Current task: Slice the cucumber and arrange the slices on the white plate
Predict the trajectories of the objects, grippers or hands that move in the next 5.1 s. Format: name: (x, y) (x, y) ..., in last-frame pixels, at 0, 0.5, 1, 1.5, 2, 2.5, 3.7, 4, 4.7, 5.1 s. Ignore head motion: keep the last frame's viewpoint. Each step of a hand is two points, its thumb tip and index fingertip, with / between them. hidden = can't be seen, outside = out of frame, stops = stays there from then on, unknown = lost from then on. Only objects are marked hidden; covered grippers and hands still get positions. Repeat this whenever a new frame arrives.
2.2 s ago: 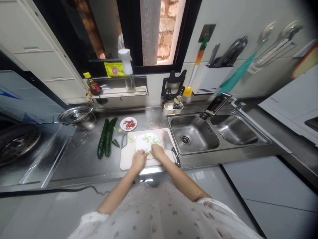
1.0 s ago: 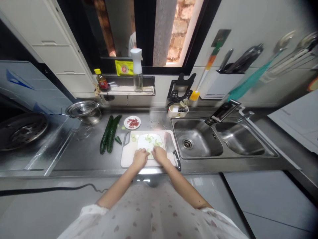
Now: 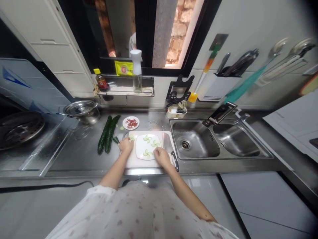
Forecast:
thin cucumber slice: (131, 139) (131, 138) (136, 139) (139, 141) (142, 141) (141, 139) (141, 143) stops
left hand: (132, 140)/(130, 139) (131, 139)/(131, 139) (138, 140)/(137, 138) (141, 140)/(140, 139) (142, 140)/(143, 139) (142, 142)/(140, 135) (139, 143)/(142, 140) (139, 144)/(141, 142) stops
right hand: (156, 151)/(155, 153) (156, 152)/(155, 154) (149, 143)/(148, 141) (146, 141)/(145, 143) (145, 141)/(144, 143) (144, 141)/(144, 143) (144, 144)/(143, 145) (143, 144)/(143, 145) (144, 146)/(143, 146) (143, 147)/(142, 147)

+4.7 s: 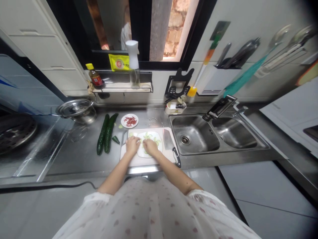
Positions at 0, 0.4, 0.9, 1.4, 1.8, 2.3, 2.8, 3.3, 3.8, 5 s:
thin cucumber slice: (131, 134) (131, 134) (131, 134) (131, 134) (131, 134) (130, 134) (131, 134) (130, 134) (130, 134) (141, 130)
left hand: (139, 141)/(140, 139) (140, 142)/(141, 140) (141, 142)/(141, 140) (141, 141)/(141, 140) (141, 141)/(141, 141) (130, 136)/(129, 134) (131, 135)/(130, 134) (129, 136)/(131, 134) (130, 135)/(130, 134) (142, 133)/(140, 129)
right hand: (145, 144)/(144, 144) (144, 145)/(143, 145) (144, 144)/(143, 145) (144, 145)/(143, 144) (144, 144)/(144, 144) (152, 144)/(150, 145) (154, 146)/(152, 146) (153, 146)/(151, 147) (152, 146)/(150, 146) (146, 130)/(145, 128)

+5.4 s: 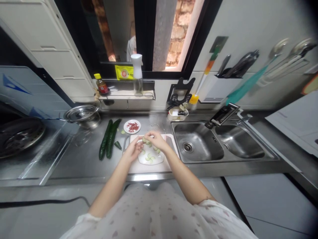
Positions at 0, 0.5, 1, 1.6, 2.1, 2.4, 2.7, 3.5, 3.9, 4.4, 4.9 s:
thin cucumber slice: (143, 137) (144, 139) (142, 138) (142, 138) (142, 142) (142, 144) (141, 146) (143, 148) (143, 149) (143, 150) (142, 151)
left hand: (141, 136)/(143, 138) (143, 136)/(146, 138) (143, 140)/(140, 132) (144, 141)/(140, 133) (143, 145)/(140, 139) (141, 147)/(139, 142) (140, 148)/(139, 144) (140, 149)/(141, 146) (140, 150)/(141, 148) (140, 153)/(144, 150) (140, 153)/(143, 152)
right hand: (145, 137)/(145, 138) (146, 137)/(145, 139) (145, 137)/(145, 139) (145, 139)/(144, 141) (144, 143)/(145, 144) (144, 145)/(145, 146) (144, 146)/(145, 147) (146, 148)/(146, 146) stops

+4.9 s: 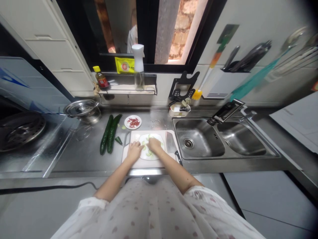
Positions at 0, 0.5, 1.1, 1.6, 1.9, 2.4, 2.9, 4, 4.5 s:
thin cucumber slice: hidden hidden hidden hidden hidden hidden hidden (129, 125) (139, 125)
left hand: (141, 149)/(144, 147) (141, 148)/(144, 148) (141, 148)/(143, 148) (141, 148)/(144, 148) (141, 147)/(144, 148) (134, 137)/(136, 135) (127, 125)/(128, 126) (132, 124)/(131, 124) (140, 126)/(140, 126)
right hand: (147, 144)/(149, 141) (151, 143)/(151, 142) (150, 144)/(150, 143) (147, 143)/(147, 143) (147, 143)/(147, 143) (153, 144)/(152, 145) (156, 145)/(155, 147) (157, 144)/(156, 147) (152, 131)/(151, 132)

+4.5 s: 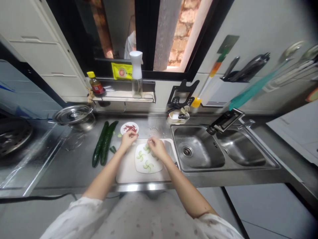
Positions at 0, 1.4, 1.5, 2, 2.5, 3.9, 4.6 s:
thin cucumber slice: (136, 135) (147, 145) (147, 146) (148, 148) stops
left hand: (137, 135)/(137, 136) (143, 146)/(143, 146) (144, 146)/(144, 146) (146, 146)/(146, 147) stops
right hand: (149, 141)/(148, 142) (150, 144)/(150, 145) (150, 145)/(150, 146) (150, 147)/(150, 149) (149, 147)/(149, 148) stops

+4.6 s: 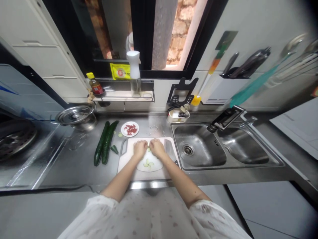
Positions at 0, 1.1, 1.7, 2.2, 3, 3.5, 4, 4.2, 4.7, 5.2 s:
round cucumber slice: (120, 135) hidden hidden hidden (124, 135) (124, 135) (124, 135) (127, 134) (138, 136) (146, 140)
left hand: (146, 144)/(147, 145) (127, 132)/(126, 132) (132, 130)/(129, 130) (129, 130)/(128, 130) (128, 134)/(128, 134) (126, 135)/(127, 135) (127, 134)/(126, 134) (130, 133)/(128, 133) (139, 137)/(139, 136) (145, 141)/(146, 142)
right hand: (151, 144)/(151, 145) (158, 157)/(156, 160) (161, 158)/(159, 160) (161, 158)/(159, 160) (158, 159)/(156, 160) (159, 159)/(157, 161) (159, 159)/(157, 161) (158, 157)/(156, 159) (152, 145)/(151, 146) (149, 142)/(147, 140)

